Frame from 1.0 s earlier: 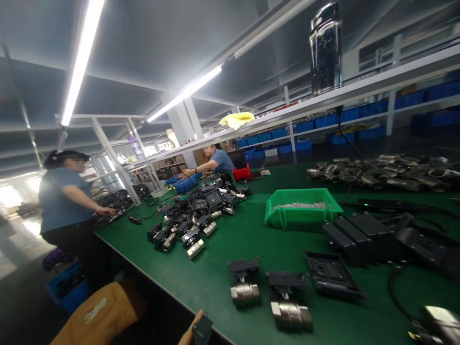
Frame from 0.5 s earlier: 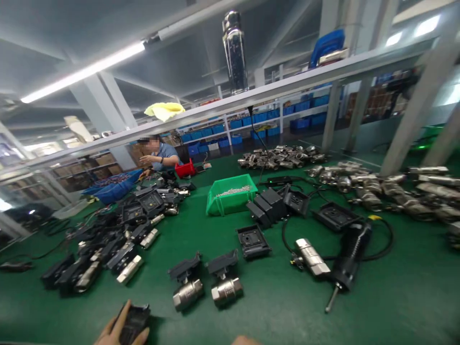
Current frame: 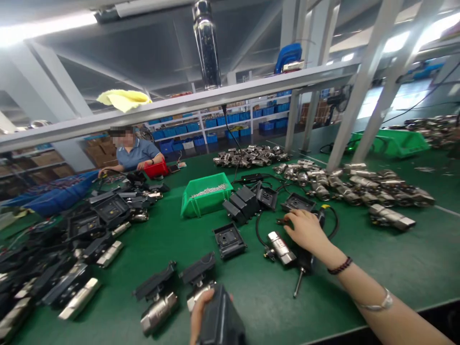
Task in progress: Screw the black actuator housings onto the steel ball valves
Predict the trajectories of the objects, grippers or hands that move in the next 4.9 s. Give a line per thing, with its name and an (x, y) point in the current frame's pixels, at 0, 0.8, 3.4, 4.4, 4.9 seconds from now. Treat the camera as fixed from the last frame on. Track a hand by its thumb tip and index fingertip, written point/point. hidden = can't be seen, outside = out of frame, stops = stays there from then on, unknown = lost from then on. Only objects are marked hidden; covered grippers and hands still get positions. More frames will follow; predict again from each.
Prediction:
black actuator housing: (163, 335) (260, 290) hidden (237, 248) (237, 248)
steel ball valve: (280, 248) (291, 238) (261, 286) (241, 269) (241, 269)
right hand: (287, 225)/(284, 221) (284, 223)/(273, 230) unknown

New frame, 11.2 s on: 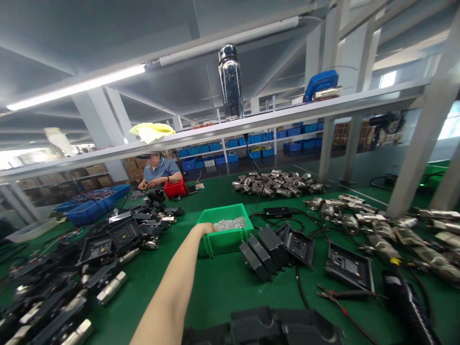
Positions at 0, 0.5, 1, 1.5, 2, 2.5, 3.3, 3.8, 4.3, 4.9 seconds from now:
handful of small silver screws: hidden (205, 217) (218, 280) outside outside outside outside outside outside outside
left hand: (221, 230)/(219, 229) (218, 214)/(215, 214) unknown

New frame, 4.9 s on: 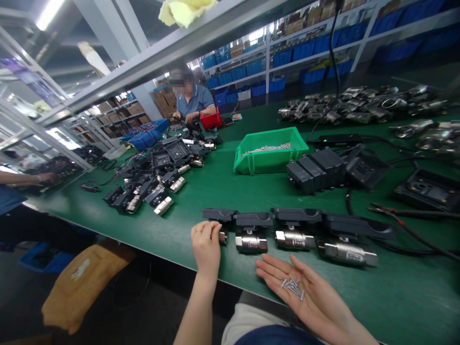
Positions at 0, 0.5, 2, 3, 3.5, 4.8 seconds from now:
handful of small silver screws: (293, 287) (292, 288) (295, 286) (298, 287) (299, 286) (312, 291)
left hand: (216, 224)/(218, 226) (219, 221)/(219, 223) (241, 228)/(239, 229) (283, 271)/(293, 277) (258, 230)/(258, 230) (296, 276)/(296, 280)
right hand: (291, 256)/(264, 257) (290, 257)/(264, 258) (294, 255)/(266, 254) (292, 255)/(272, 253) (297, 254)/(268, 254) (301, 254)/(273, 250)

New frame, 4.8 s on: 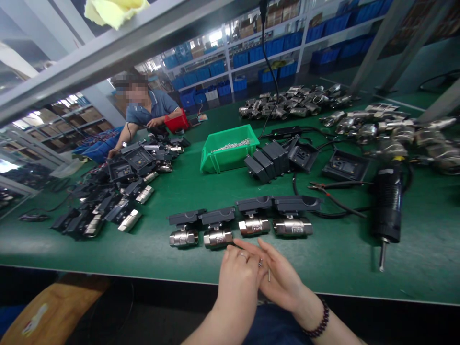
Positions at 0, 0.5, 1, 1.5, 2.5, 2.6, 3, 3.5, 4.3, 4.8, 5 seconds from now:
handful of small silver screws: (265, 270) (280, 265) (285, 263) stops
left hand: (257, 260)/(257, 264) (244, 238)/(252, 236) (239, 214)/(241, 215) (242, 213)/(243, 215) (277, 249)/(280, 255) (268, 235)/(270, 240) (258, 210)/(257, 214) stops
right hand: (255, 240)/(235, 242) (282, 239)/(259, 237) (289, 236)/(262, 235) stops

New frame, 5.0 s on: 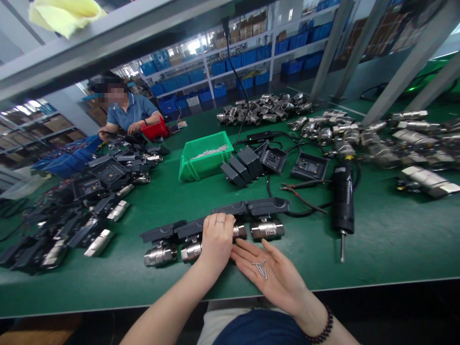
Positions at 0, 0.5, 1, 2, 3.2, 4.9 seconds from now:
handful of small silver screws: (260, 269) (260, 269) (261, 267) (300, 264) (263, 274) hidden
left hand: (232, 220)/(232, 220) (234, 221)/(235, 218) (250, 250)/(252, 250) (253, 217)/(257, 220) (253, 250)/(266, 247) (201, 158)/(200, 150)
right hand: (261, 240)/(238, 242) (260, 240)/(237, 241) (261, 239)/(241, 239) (302, 236)/(272, 234) (275, 255)/(259, 244) (276, 216)/(266, 212)

